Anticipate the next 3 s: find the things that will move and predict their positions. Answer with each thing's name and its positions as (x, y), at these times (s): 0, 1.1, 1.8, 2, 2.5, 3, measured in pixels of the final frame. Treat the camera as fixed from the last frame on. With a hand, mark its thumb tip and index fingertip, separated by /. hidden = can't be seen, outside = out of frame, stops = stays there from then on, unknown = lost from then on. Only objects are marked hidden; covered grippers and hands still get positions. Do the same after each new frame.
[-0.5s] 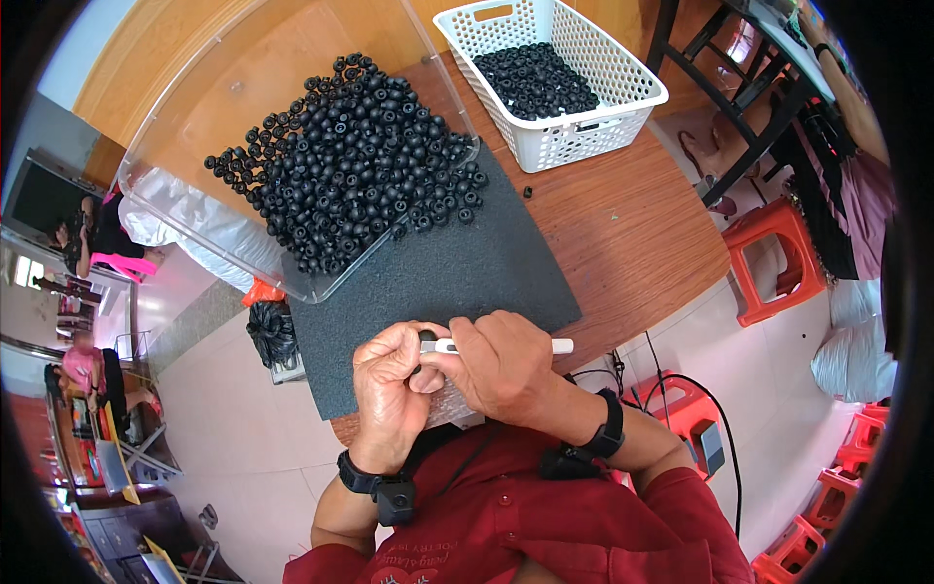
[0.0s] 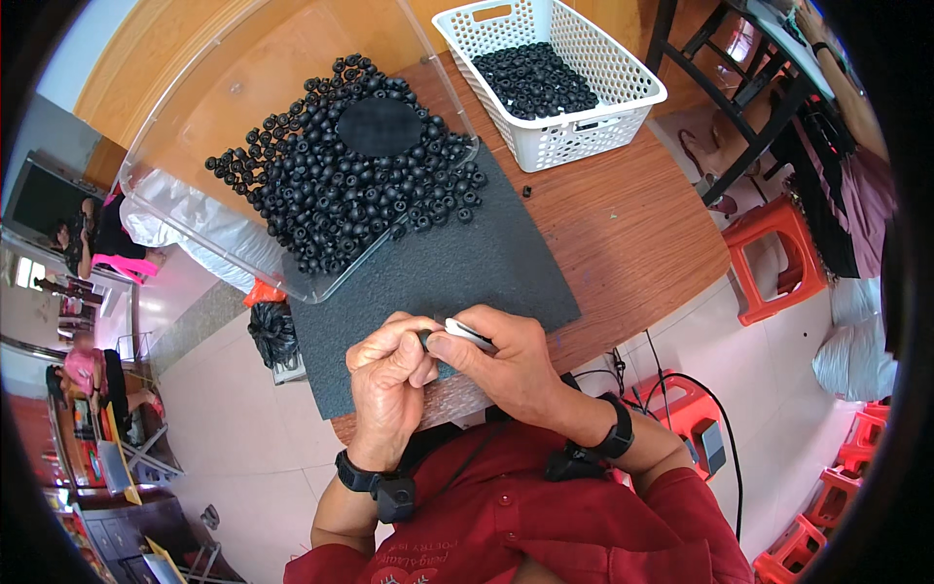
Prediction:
white utility knife: (466, 333) (528, 317) (507, 326) (501, 329) (500, 329) (491, 330)
small black plastic bead: (398, 232) hidden hidden hidden (425, 267) hidden
left hand: (407, 336)/(433, 327) (506, 50)/(492, 45) (394, 250)/(402, 230) (405, 248)/(406, 228) (421, 276)/(422, 258) (415, 281)/(422, 261)
right hand: (436, 345)/(453, 344) (504, 322)/(509, 320) unknown

